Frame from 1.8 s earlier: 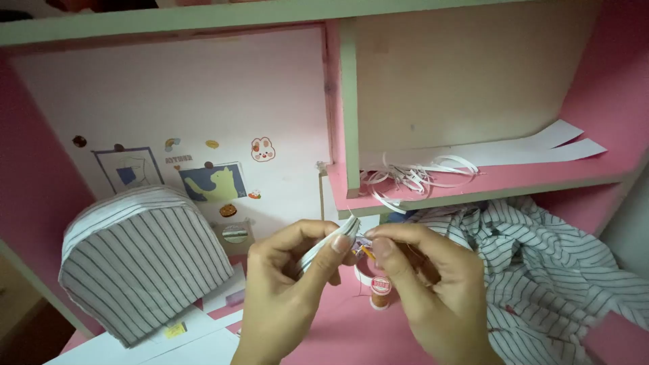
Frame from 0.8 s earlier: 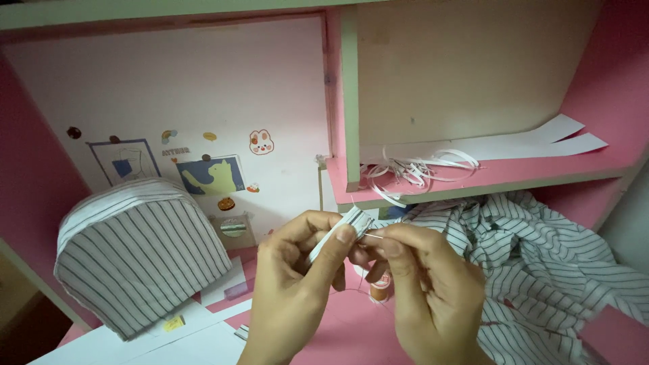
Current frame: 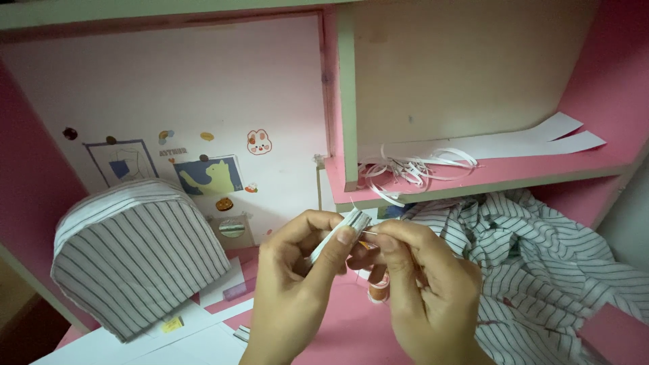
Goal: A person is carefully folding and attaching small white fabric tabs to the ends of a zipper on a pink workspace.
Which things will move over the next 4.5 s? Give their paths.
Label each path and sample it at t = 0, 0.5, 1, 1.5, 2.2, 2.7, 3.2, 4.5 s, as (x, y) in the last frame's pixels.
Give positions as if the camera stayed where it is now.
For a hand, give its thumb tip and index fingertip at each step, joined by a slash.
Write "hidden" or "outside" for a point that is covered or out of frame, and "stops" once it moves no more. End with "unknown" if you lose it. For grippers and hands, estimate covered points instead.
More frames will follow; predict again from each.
long white striped fabric strip: (335, 233) (330, 247) (378, 235) (374, 234) (369, 237) (369, 241) (367, 241) (343, 255)
sewing needle with thread: (371, 232) (370, 230) (397, 239) hidden hidden hidden hidden hidden
left hand: (351, 230)/(355, 242) (350, 232)/(354, 228) (371, 257)/(385, 247) (348, 261)/(367, 239) (358, 245)/(366, 244) (364, 250)/(370, 244) (361, 249)/(368, 243) (355, 256)/(356, 270)
right hand: (386, 241)/(376, 232) (382, 238)/(374, 229) (388, 240)/(380, 229) (394, 220)/(381, 213) (401, 237)/(387, 226) (402, 235)/(386, 231) (399, 233)/(383, 229) (369, 240)/(375, 253)

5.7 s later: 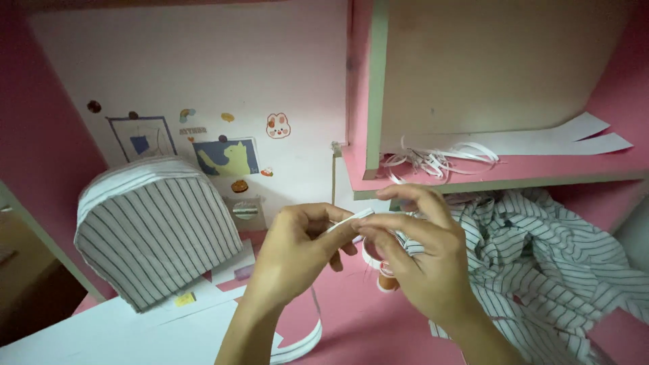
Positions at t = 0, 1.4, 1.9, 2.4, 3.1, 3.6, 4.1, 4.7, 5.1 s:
long white striped fabric strip: (350, 220) (182, 291) (196, 342) (346, 311) (354, 330) (356, 326) (359, 327) (360, 325) (362, 320)
left hand: (360, 221)/(363, 235) (193, 203)/(194, 217) (248, 237)/(251, 236) (350, 320)/(353, 321) (361, 346)/(370, 337) (356, 336)/(360, 330) (356, 336)/(361, 330) (358, 335)/(365, 329) (362, 329)/(365, 326)
right hand: (369, 228)/(361, 221) outside (562, 224)/(549, 206) (370, 327)/(368, 323) (379, 333)/(378, 327) (380, 340)/(378, 335) (381, 336)/(380, 334) (383, 333)/(382, 332) (382, 328)/(381, 327)

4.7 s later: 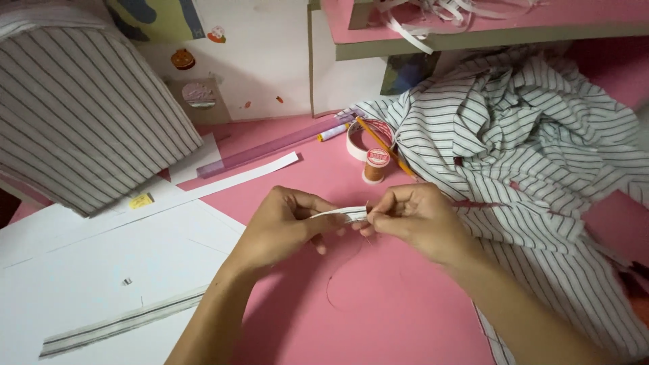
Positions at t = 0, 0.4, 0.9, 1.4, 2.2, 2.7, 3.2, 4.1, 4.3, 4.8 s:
long white striped fabric strip: (343, 214) (346, 209) (351, 207) (358, 210) (341, 190) (358, 201) (359, 223) (330, 234) (337, 242) (350, 238)
left hand: (340, 223)/(349, 217) (345, 217)/(349, 215) (351, 213)/(354, 212) (361, 212)/(369, 221) (344, 198)/(349, 194) (360, 206)/(368, 221) (346, 221)/(351, 216) (329, 246)/(330, 244) (336, 254)/(340, 248) (347, 253)/(352, 249)
right hand: (369, 221)/(368, 220) (369, 216)/(367, 216) (373, 212)/(371, 213) (374, 210)/(377, 216) (363, 199)/(360, 196) (373, 205)/(374, 211) (364, 206)/(354, 202) (476, 139)/(468, 150) (471, 120)/(465, 145) (375, 222)/(376, 222)

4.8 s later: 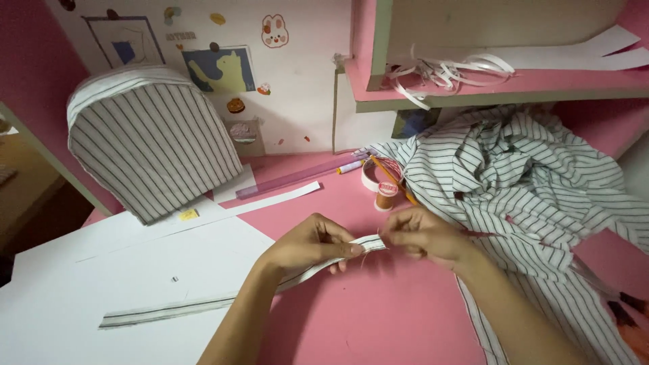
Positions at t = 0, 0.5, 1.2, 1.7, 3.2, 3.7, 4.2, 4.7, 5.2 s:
long white striped fabric strip: (363, 243) (356, 253) (338, 252) (330, 245) (366, 214) (374, 215) (366, 210) stops
left hand: (360, 255)/(365, 253) (351, 265)/(359, 258) (338, 264)/(342, 263) (324, 257)/(329, 257) (358, 221)/(364, 227) (365, 227)/(372, 215) (361, 211)/(354, 243) (353, 215)/(365, 218) (355, 218)/(365, 216)
right hand: (384, 237)/(385, 238) (432, 184)/(436, 189) (461, 170)/(469, 181) (479, 170)/(482, 177) (378, 220)/(374, 216) (388, 212)/(383, 205) (364, 223)/(359, 219) (377, 242)/(390, 213) (383, 205)/(379, 199)

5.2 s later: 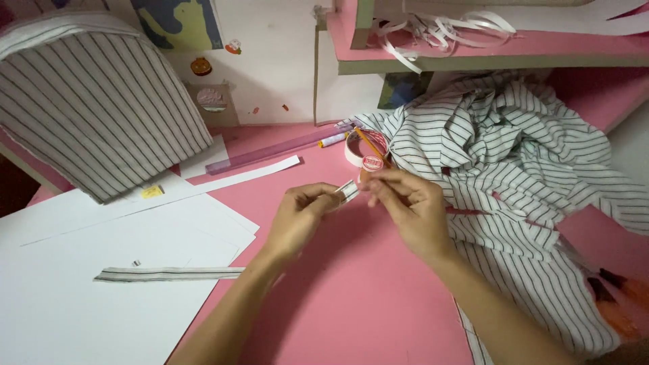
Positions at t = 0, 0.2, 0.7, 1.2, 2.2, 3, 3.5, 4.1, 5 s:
long white striped fabric strip: (346, 191) (340, 198) (340, 206) (341, 200) (337, 203) (350, 193) (354, 183) (358, 186) (345, 188)
left hand: (337, 199)/(349, 197) (343, 205)/(354, 201) (344, 215)/(350, 212) (346, 209)/(348, 198) (347, 207)/(351, 194) (341, 208)/(352, 212) (337, 193)/(349, 196) (339, 193)/(353, 195) (348, 201)/(348, 197)
right hand: (368, 185)/(364, 178) (361, 194)/(360, 189) (364, 198)/(356, 196) (363, 197)/(358, 189) (365, 201)/(362, 198) (364, 196)/(358, 194) (359, 199)/(354, 194) (359, 196)/(355, 202) (355, 195)/(352, 195)

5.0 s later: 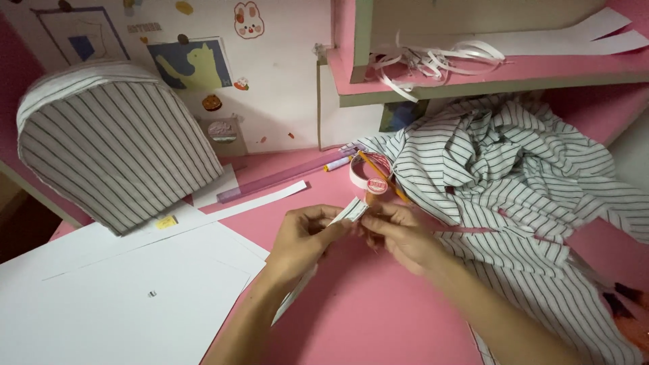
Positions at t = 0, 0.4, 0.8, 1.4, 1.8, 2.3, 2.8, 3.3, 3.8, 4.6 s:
long white striped fabric strip: (350, 212) (351, 219) (347, 220) (275, 188) (269, 176) (351, 216) (315, 198) (292, 189) (319, 206) (335, 214)
sewing needle with thread: hidden hidden hidden (389, 188) (395, 189) hidden hidden hidden hidden (356, 220)
left hand: (353, 225)/(353, 220) (352, 228)/(351, 234) (342, 233)/(345, 232) (270, 199)/(270, 199) (264, 190)/(262, 191) (343, 220)/(345, 215) (308, 203)/(308, 197) (292, 202)/(291, 196) (321, 218)/(320, 215) (334, 222)/(338, 231)
right hand: (360, 218)/(356, 218) (356, 228)/(356, 230) (358, 222)/(362, 205) (401, 181)/(399, 184) (395, 191)/(399, 183) (359, 228)/(356, 227) (393, 194)/(390, 191) (456, 166)/(460, 174) (461, 180)/(476, 165) (367, 230)/(354, 218)

